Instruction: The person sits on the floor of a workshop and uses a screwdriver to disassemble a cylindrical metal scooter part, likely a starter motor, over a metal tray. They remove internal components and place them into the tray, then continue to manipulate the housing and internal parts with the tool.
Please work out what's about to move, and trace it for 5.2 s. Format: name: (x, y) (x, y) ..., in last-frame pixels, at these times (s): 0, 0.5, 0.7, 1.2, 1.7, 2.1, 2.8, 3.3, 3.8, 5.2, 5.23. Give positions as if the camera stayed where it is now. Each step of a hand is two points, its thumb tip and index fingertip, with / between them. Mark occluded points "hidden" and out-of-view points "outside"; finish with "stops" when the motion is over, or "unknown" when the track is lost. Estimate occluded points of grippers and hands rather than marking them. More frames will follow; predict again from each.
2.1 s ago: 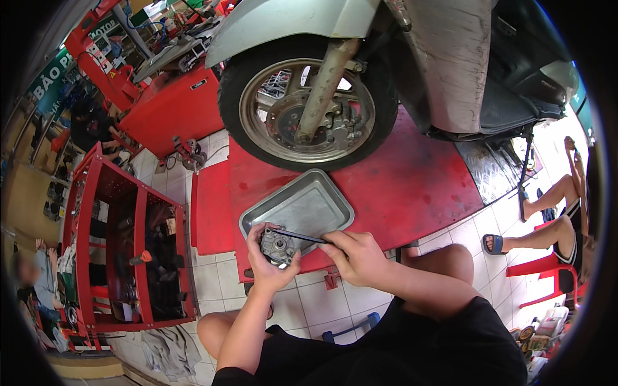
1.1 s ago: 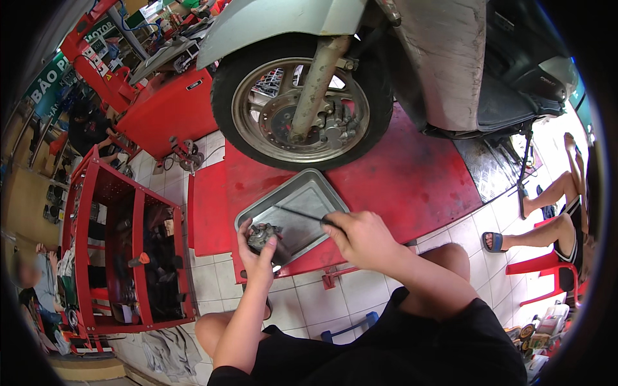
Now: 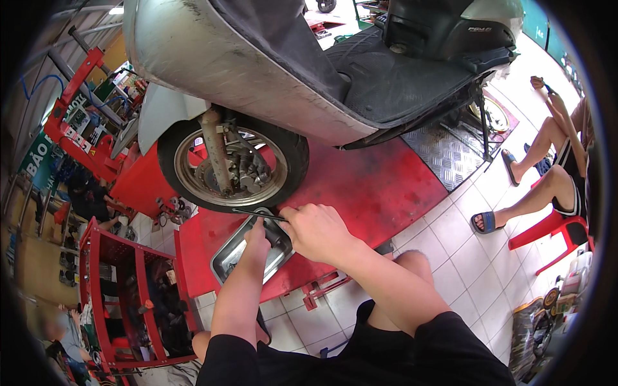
black screwdriver: (267, 216) (269, 217) (270, 216) (269, 217) (269, 218) (260, 221) (272, 229) (273, 260) (270, 273) (265, 265) (265, 265)
left hand: (260, 213)/(261, 223) (256, 212)/(259, 223) (260, 215)/(255, 227) (260, 215)/(250, 230) (259, 217)/(245, 230) (266, 214)/(255, 227) (278, 288)/(276, 284) (257, 296)/(244, 283) (256, 302)/(247, 286) (280, 317)/(276, 298) (281, 321)/(277, 301)
right hand: (286, 226)/(291, 223) (290, 226)/(293, 221) (289, 226)/(295, 222) (288, 227)/(292, 222) (287, 227)/(291, 222) (280, 229)/(285, 226) (287, 234)/(290, 228) (292, 258)/(290, 256) (296, 267)/(292, 264) (288, 260)/(277, 258) (288, 261)/(277, 259)

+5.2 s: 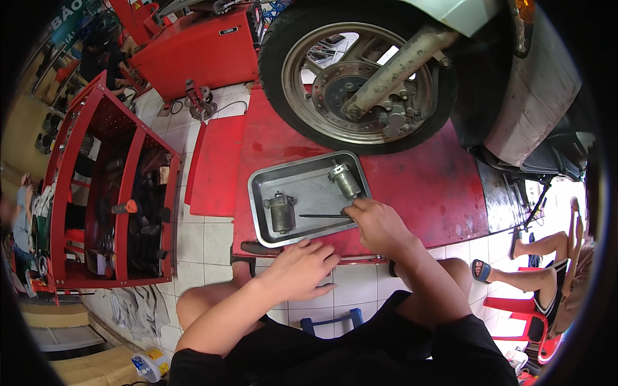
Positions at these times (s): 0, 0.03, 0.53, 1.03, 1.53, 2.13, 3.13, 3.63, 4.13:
black screwdriver: (331, 216) (330, 216) (320, 211) (304, 234) (304, 228) (302, 238) (305, 227) (303, 223) (305, 221)
left hand: (326, 285)/(331, 261) (321, 288)/(325, 264) (313, 292)/(316, 267) stops
right hand: (363, 223)/(352, 216) (363, 224)/(351, 216) (344, 221)/(349, 222) (323, 239)/(329, 245) (322, 239)/(328, 245) (320, 243)/(329, 251) (324, 236)/(330, 241) (325, 235)/(330, 240) (325, 232)/(328, 236)

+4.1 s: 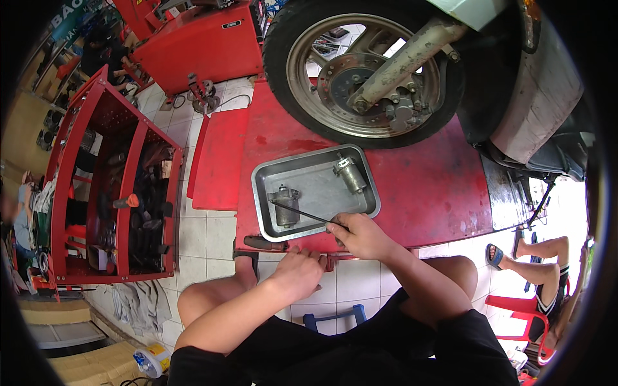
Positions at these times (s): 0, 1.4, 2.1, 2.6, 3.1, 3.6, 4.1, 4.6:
black screwdriver: (309, 215) (310, 227) (312, 224) (318, 220) (352, 204) (351, 207) (348, 211) (339, 226)
right hand: (330, 227)/(333, 230) (329, 233)/(336, 238) (331, 231)/(336, 236) (334, 223)/(335, 219) (346, 209)/(352, 202) (346, 214)/(348, 205) (343, 221)/(346, 212) (339, 231)/(340, 224)

